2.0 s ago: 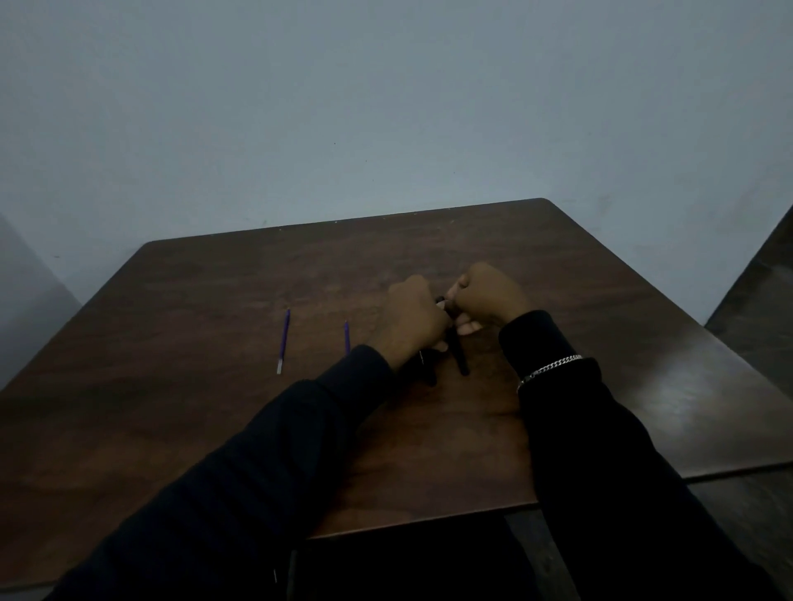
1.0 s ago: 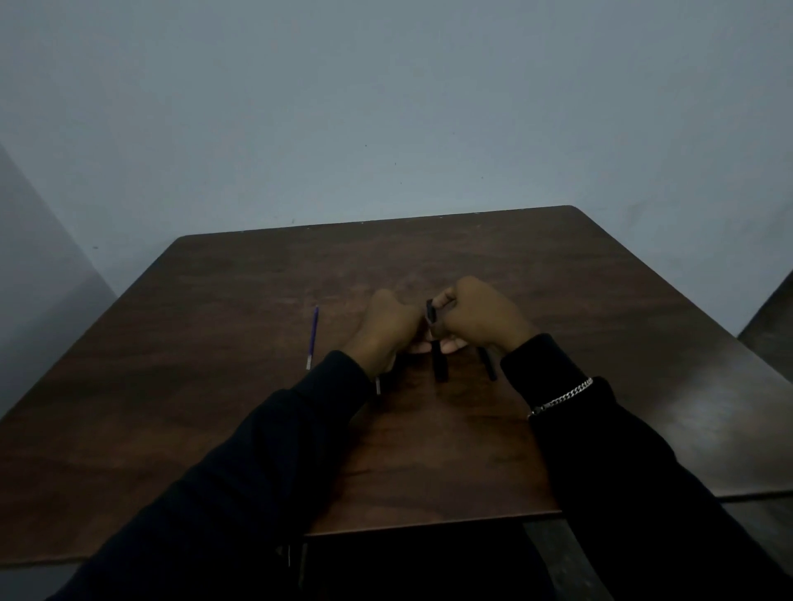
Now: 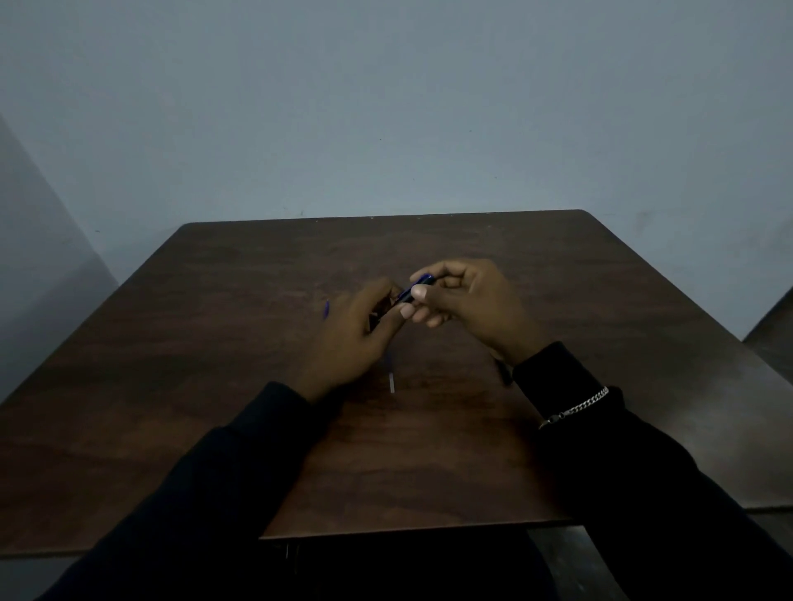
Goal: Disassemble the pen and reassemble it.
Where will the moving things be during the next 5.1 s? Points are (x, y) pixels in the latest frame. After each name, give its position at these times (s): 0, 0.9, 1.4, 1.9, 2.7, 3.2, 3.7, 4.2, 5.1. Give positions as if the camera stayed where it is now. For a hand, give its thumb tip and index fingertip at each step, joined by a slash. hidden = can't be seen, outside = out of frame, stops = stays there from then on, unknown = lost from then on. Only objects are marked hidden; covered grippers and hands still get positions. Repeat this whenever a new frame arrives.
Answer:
dark pen barrel: (387, 307) (379, 305) (371, 304) (371, 304) (380, 301) (382, 318) stops
dark pen cap: (421, 283) (422, 272) (441, 310) (441, 332) stops
pen grip section with blue tip: hidden hidden (397, 283) (397, 282) (396, 288) (405, 293) (414, 298) (416, 295) (425, 290)
left hand: (407, 300)/(402, 312) (403, 293)/(406, 303) (395, 287)/(394, 309) (397, 285)/(395, 308) (380, 294)/(399, 315) (404, 312)/(408, 305) (402, 303)/(397, 322) stops
right hand: (419, 289)/(415, 284) (422, 274)/(415, 271) (434, 301)/(440, 290) (429, 323)/(439, 318) (436, 272)/(437, 286) (403, 285)/(426, 319) (419, 269)/(436, 309) (421, 283)/(422, 294) (419, 301)/(415, 296)

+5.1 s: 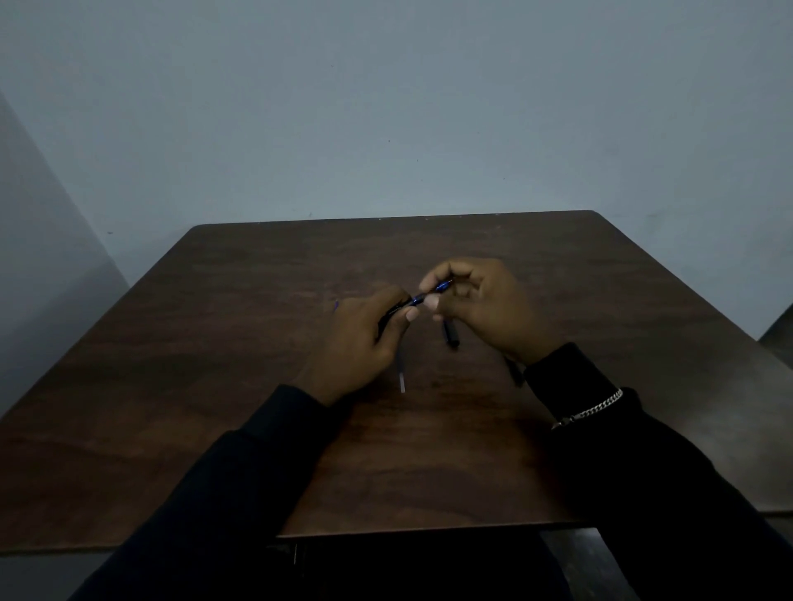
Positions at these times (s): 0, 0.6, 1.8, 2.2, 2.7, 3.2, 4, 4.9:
dark pen barrel: (393, 313) (393, 314) (393, 314) (392, 313) (393, 312) (387, 307) (379, 302) (378, 303)
pen grip section with blue tip: (436, 290) (436, 289) (436, 288) (435, 287) (438, 283) (454, 263) (466, 309) (462, 333)
blue ink refill: hidden hidden hidden hidden hidden (419, 284) (409, 273) (408, 272)
left hand: (410, 303)/(405, 318) (411, 303)/(409, 312) (412, 302)/(415, 307) (411, 302)/(417, 300) (410, 302)/(417, 298) (404, 294)/(411, 297) (392, 288)/(392, 304) (392, 288)/(392, 303)
right hand: (430, 301)/(426, 296) (422, 294)/(417, 287) (429, 296)/(424, 290) (427, 295)/(422, 287) (427, 289)/(424, 282) (449, 262)/(445, 264) (465, 312)/(475, 320) (472, 313)/(474, 324)

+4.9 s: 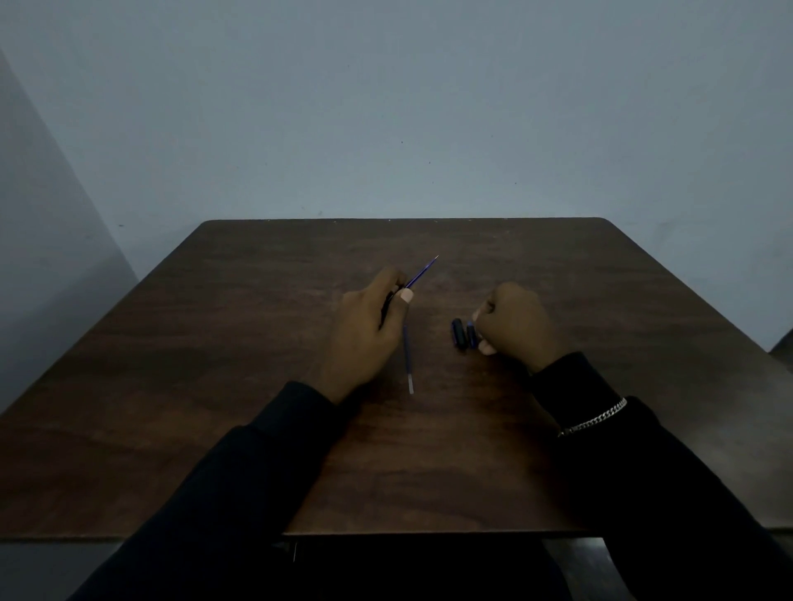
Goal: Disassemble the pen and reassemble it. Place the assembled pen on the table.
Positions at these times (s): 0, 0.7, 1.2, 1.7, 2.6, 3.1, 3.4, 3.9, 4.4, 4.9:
dark pen barrel: (389, 302) (402, 312) (357, 291) (287, 268) (292, 273) (312, 271) (351, 280) (365, 290) (378, 287) (382, 291)
blue ink refill: (420, 273) (444, 287) (444, 261) (347, 336) (333, 343) (349, 351) stops
blue ink refill: (408, 361) (408, 361) (408, 361) (408, 361) (408, 361) (408, 361) (416, 370) (427, 376) (448, 240) (437, 243)
left hand: (403, 289)/(403, 303) (419, 303)/(425, 310) (375, 279)/(380, 287) (296, 255)/(307, 263) (301, 257)/(312, 261) (322, 259)/(335, 266) (349, 277)/(367, 285) (358, 289)/(375, 307) (377, 288)/(390, 299) (382, 290)/(396, 299)
right hand: (482, 316)/(483, 327) (440, 288)/(436, 285) (483, 223)/(481, 232) (357, 312)/(366, 292) (354, 313)/(360, 305) (400, 321)/(405, 315) (410, 340)/(406, 336) (399, 334)/(402, 331) (456, 237)/(454, 228) (445, 240)/(446, 232)

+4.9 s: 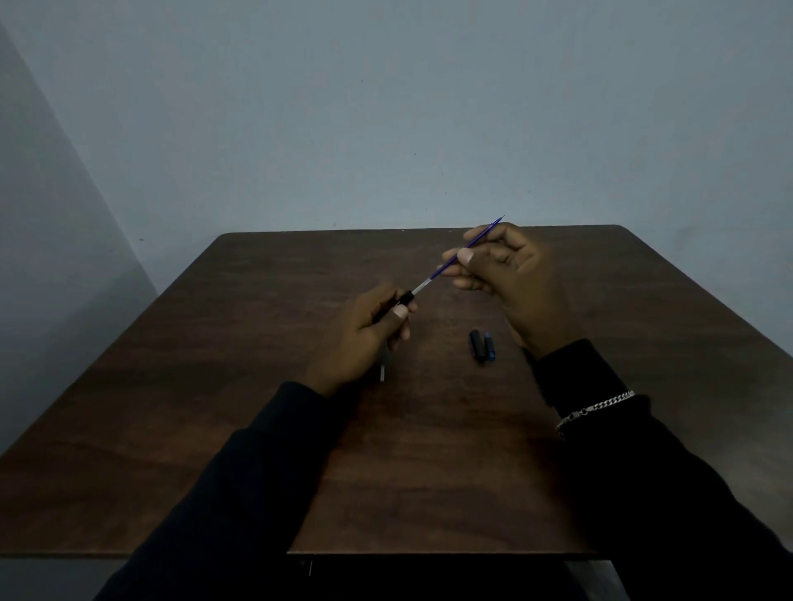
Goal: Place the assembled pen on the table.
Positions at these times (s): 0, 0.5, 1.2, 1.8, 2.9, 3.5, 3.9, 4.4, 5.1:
dark pen barrel: (400, 304) (404, 307) (406, 305) (406, 306) (408, 311) (409, 312) (409, 316) (402, 319) (399, 321)
pen grip section with blue tip: (489, 346) (489, 346) (489, 346) (488, 350) (478, 255) (473, 261) (463, 271) (439, 295) (442, 300)
blue ink refill: (457, 257) (442, 271) (432, 284) (433, 284) (438, 288) (439, 289) (435, 295) hidden hidden
left hand: (401, 303)/(414, 312) (406, 307)/(417, 316) (408, 307)/(420, 315) (409, 307)/(419, 315) (411, 311)/(423, 320) stops
right hand: (464, 252)/(464, 244) (439, 280)/(435, 276) (504, 306)/(510, 313) (490, 330)/(491, 329) (486, 251)/(481, 257) (479, 257)/(478, 258) (466, 268)/(464, 270) (444, 294)/(443, 295) (437, 293)/(440, 294)

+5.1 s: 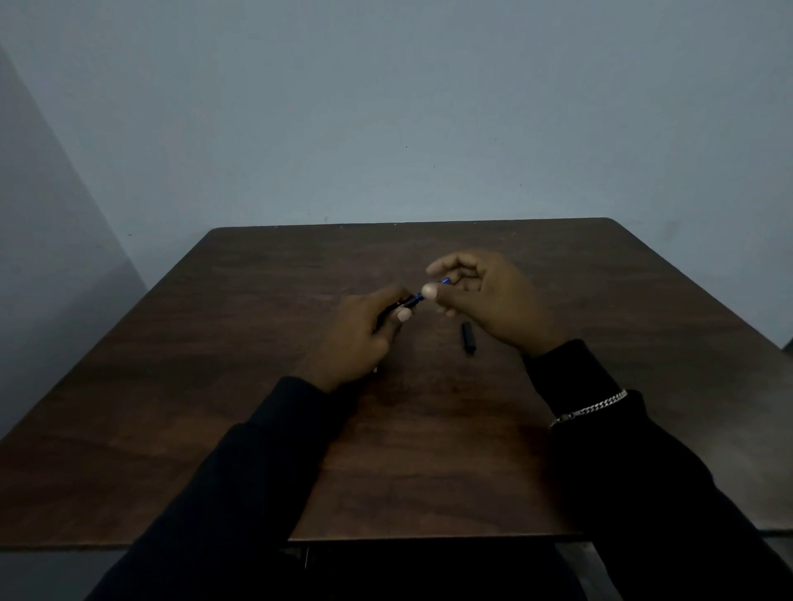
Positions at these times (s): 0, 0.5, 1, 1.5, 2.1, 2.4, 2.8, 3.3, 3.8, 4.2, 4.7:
dark pen barrel: (392, 311) (393, 311) (392, 311) (395, 312) (396, 312) (396, 312) (398, 312) (387, 293) (391, 301) (400, 306) (401, 309)
dark pen cap: (467, 338) (467, 338) (467, 338) (467, 338) (467, 338) (467, 338) (467, 338) (467, 338) (461, 315) (475, 252) (452, 265)
pen grip section with blue tip: (434, 289) (437, 290) (437, 288) (427, 296) (430, 293) (427, 296) (425, 298) (411, 259) (403, 259) (431, 278) (430, 285)
left hand: (407, 305)/(410, 313) (407, 306)/(413, 313) (407, 306)/(413, 310) (410, 306)/(416, 305) (411, 305)/(413, 312) (409, 306)/(414, 311) (408, 305)/(413, 308) (397, 288)/(399, 303) (395, 290)/(403, 302) (410, 302)/(414, 315) (411, 305)/(414, 318)
right hand: (428, 283)/(432, 284) (425, 293)/(429, 282) (419, 283)/(428, 284) (425, 273)/(456, 305) (433, 264)/(442, 295) (428, 286)/(437, 301) (432, 272)/(461, 311) (450, 308)/(478, 314) (457, 323)/(458, 319) (479, 240)/(480, 239) (454, 255)/(460, 255)

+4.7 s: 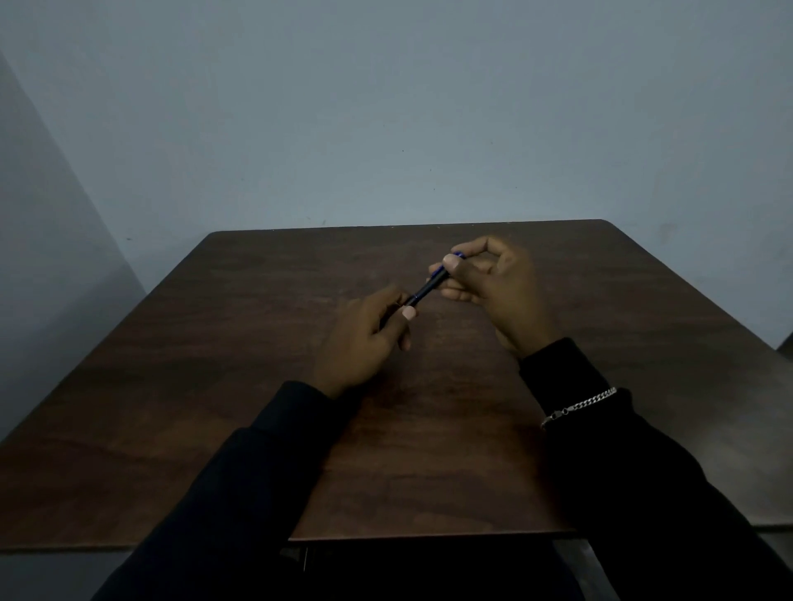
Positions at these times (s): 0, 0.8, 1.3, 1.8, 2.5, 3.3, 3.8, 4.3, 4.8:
dark pen barrel: (398, 311) (426, 304) (472, 354) (494, 355) (495, 355) (495, 355) hidden hidden hidden
dark pen cap: (447, 268) (447, 278) (479, 322) (484, 318) (485, 320) (485, 320) hidden hidden hidden
blue ink refill: (382, 351) (382, 351) (382, 351) (382, 351) (382, 351) (377, 364) (458, 359) (459, 354) (458, 362)
blue ink refill: hidden (358, 335) (358, 335) (358, 335) (358, 335) (353, 356) (439, 358) (444, 356) (441, 350)
left hand: (407, 307)/(411, 320) (429, 305)/(433, 317) (478, 332)/(467, 335) (489, 330)/(482, 329) (487, 325)/(475, 332) (355, 314)/(342, 324) (428, 325)/(419, 344) (436, 326)/(427, 342) (425, 313)/(417, 334)
right hand: (449, 258)/(455, 258) (482, 256)/(476, 259) (510, 350)/(521, 343) (509, 342)/(524, 342) (528, 315)/(534, 338) (369, 317)/(380, 319) (444, 316)/(458, 341) (444, 317)/(467, 343) (449, 318)/(459, 337)

